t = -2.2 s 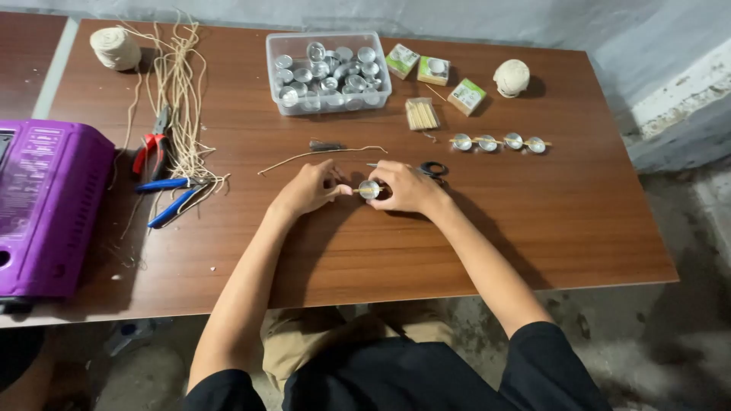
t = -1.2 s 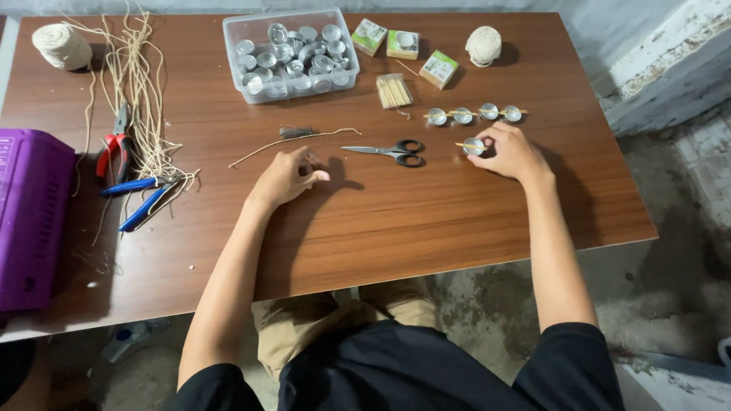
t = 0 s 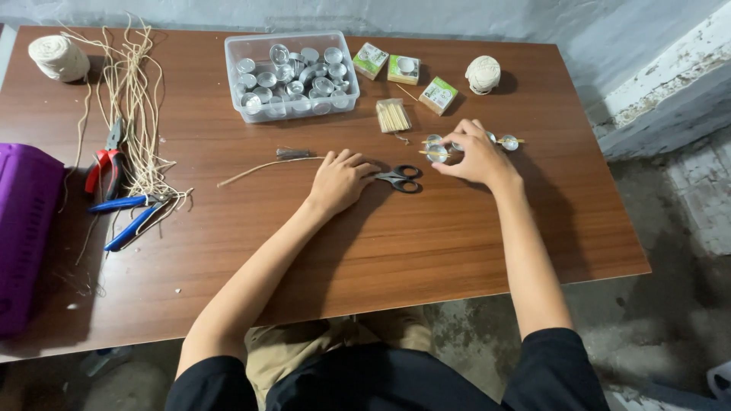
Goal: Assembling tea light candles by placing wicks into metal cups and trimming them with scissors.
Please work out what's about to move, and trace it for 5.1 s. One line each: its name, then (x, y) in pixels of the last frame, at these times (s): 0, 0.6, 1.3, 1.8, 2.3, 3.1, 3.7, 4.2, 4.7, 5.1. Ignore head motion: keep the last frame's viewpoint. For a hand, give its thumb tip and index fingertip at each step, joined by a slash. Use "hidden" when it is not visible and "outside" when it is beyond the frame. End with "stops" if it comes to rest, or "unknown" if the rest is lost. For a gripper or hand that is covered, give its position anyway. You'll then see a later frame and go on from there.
metal tea light cup with wick and toothpicks: (436, 153) (408, 149) stops
empty metal tea light cup: hidden hidden hidden hidden hidden hidden hidden hidden (324, 177) (327, 210)
left hand: (372, 179)/(375, 169) (332, 180)/(328, 175) (332, 180)/(329, 174) (333, 180)/(325, 174) (332, 180)/(325, 174) (329, 184)/(317, 171) (287, 157)/(276, 156) (285, 153)/(274, 154) stops
right hand: (437, 171)/(440, 146) (409, 161)/(413, 145) (410, 161)/(413, 138) (399, 151)/(400, 139) (399, 151)/(400, 143) (411, 157)/(409, 132) (310, 83)/(303, 72) (284, 85)/(286, 81) (326, 187)/(327, 185) (328, 220)/(329, 212)

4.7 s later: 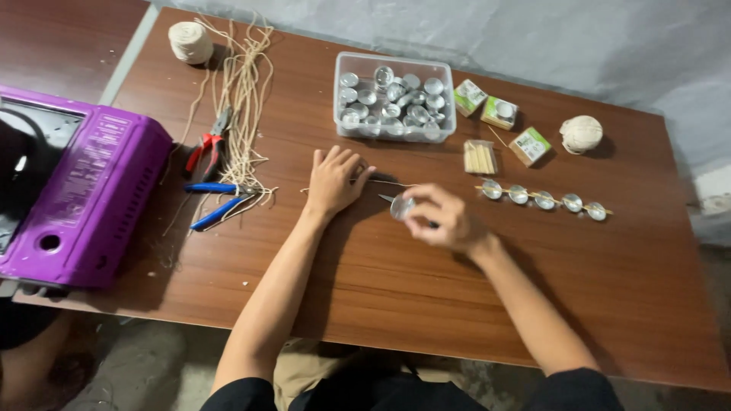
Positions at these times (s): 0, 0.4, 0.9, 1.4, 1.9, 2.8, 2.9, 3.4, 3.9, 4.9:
empty metal tea light cup: (402, 207) (395, 240) stops
clear packet of toothpicks: (480, 158) (480, 158) (471, 151) (466, 152) (465, 151) (462, 139) (462, 137) (466, 138) (472, 143) (472, 143)
right hand: (406, 221)/(409, 219) (400, 252)/(404, 245) (456, 169)/(476, 140) (509, 177)/(505, 158) (468, 174)/(471, 170) (448, 153)/(461, 121) (449, 152)/(462, 120) (451, 146)/(472, 119) (462, 168)/(468, 159) (474, 193)/(472, 175)

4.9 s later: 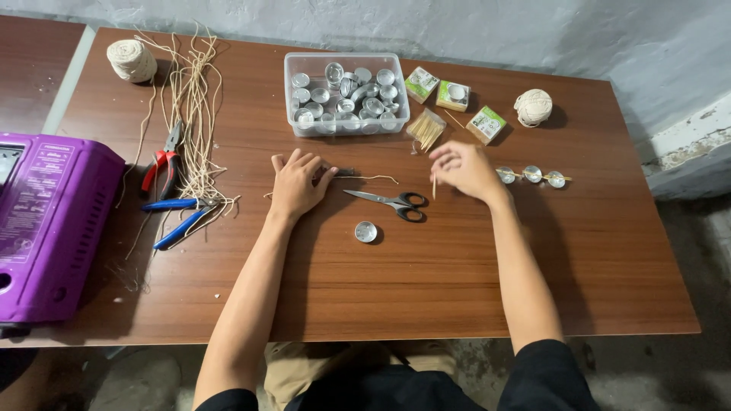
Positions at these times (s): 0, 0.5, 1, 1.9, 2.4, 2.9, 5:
wooden toothpick: (434, 186) (435, 217) (435, 217) (435, 217) (436, 217) (434, 228) (389, 229)
wooden toothpick: hidden hidden hidden (446, 212) (440, 214) (435, 226) (390, 226)
left hand: (335, 172)/(325, 172) (335, 172)/(326, 171) (335, 172)/(325, 170) (335, 172)/(325, 171) (335, 170)/(326, 170) (334, 171)/(325, 170) (334, 162)/(334, 155)
right hand: (434, 175)/(431, 158) (440, 191)/(438, 183) (430, 156)/(430, 147) (446, 199)/(439, 189) (435, 223)/(441, 206) (444, 234)/(438, 229) (381, 362)/(363, 334)

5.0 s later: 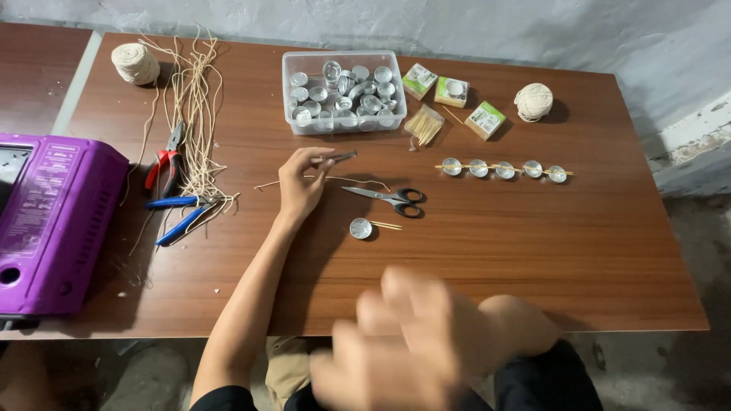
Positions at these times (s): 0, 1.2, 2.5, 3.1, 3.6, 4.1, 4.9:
black-handled scissors: (388, 198) (388, 198) (388, 198) (388, 198) (392, 197) (404, 203) (390, 197)
small dark bundle of wire pieces: (339, 158) (349, 181) (354, 175) (354, 178) (355, 173) (349, 168) (347, 172)
left hand: (330, 160)/(330, 153) (357, 185)/(358, 173) (359, 182)/(357, 167) (361, 180)/(362, 175) (356, 175)/(357, 168) (352, 170)/(353, 163) (355, 175)/(358, 173)
right hand: (361, 352)/(346, 326) (368, 176)/(366, 174) (379, 166)/(378, 168) (382, 165)/(381, 159) (410, 212)/(405, 195) (424, 222)/(417, 204) (392, 220)/(385, 205)

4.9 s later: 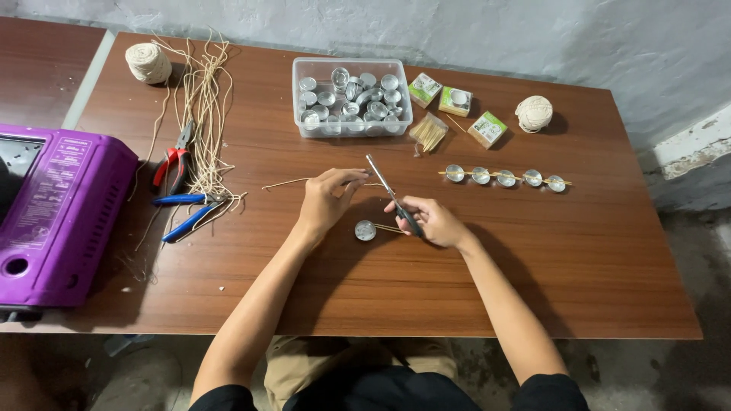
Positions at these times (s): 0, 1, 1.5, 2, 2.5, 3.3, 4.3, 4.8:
black-handled scissors: (396, 201) (391, 201) (390, 201) (391, 202) (417, 190) (418, 201) stops
small dark bundle of wire pieces: (355, 176) (357, 177) (358, 178) (360, 177) (351, 166) (352, 165) (371, 192) (372, 192)
left hand: (363, 179)/(366, 177) (362, 181)/(366, 180) (363, 182)/(367, 181) (364, 181)/(367, 178) (344, 164)/(350, 159) (348, 167)/(350, 155) (382, 198)/(382, 185) (378, 197)/(376, 173)
right hand: (397, 225)/(390, 210) (383, 219)/(379, 206) (382, 219)/(379, 207) (387, 225)/(382, 205) (429, 213)/(425, 185) (432, 220)/(428, 197) (387, 196)/(386, 189) (388, 199)/(388, 196)

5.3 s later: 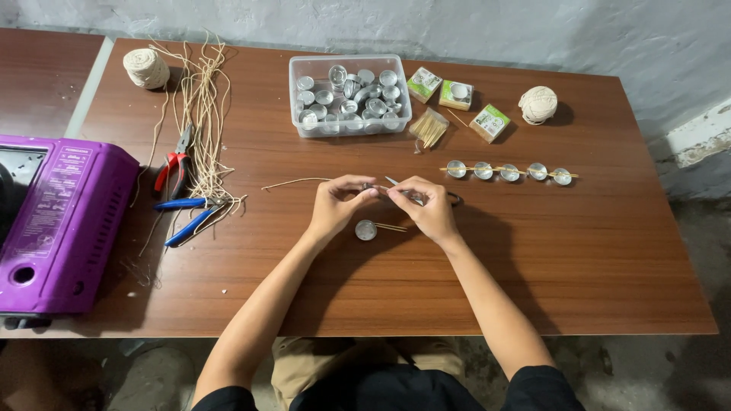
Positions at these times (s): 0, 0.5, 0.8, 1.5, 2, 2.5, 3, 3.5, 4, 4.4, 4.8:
small dark bundle of wire pieces: (371, 188) (378, 200) (378, 198) (375, 203) (369, 191) (360, 187) (349, 184) (292, 163) (297, 163) (301, 164) hidden
left hand: (382, 195)/(377, 179) (383, 200)/(374, 177) (379, 195)/(372, 179) (381, 201)/(387, 189) (378, 192)/(383, 184) (374, 187)/(379, 177) (366, 182)/(366, 174) (311, 156)/(309, 150) (308, 165)/(300, 155) (308, 166)/(303, 151) (337, 178)/(333, 169)
right hand: (389, 194)/(388, 191) (395, 187)/(394, 188) (389, 195)/(391, 192) (397, 188)/(397, 190) (395, 188)/(395, 188) (396, 187)/(396, 187) (389, 191)/(391, 183) (376, 171)/(370, 163) (372, 168)/(370, 167) (369, 168)/(371, 161) (371, 168)/(379, 167)

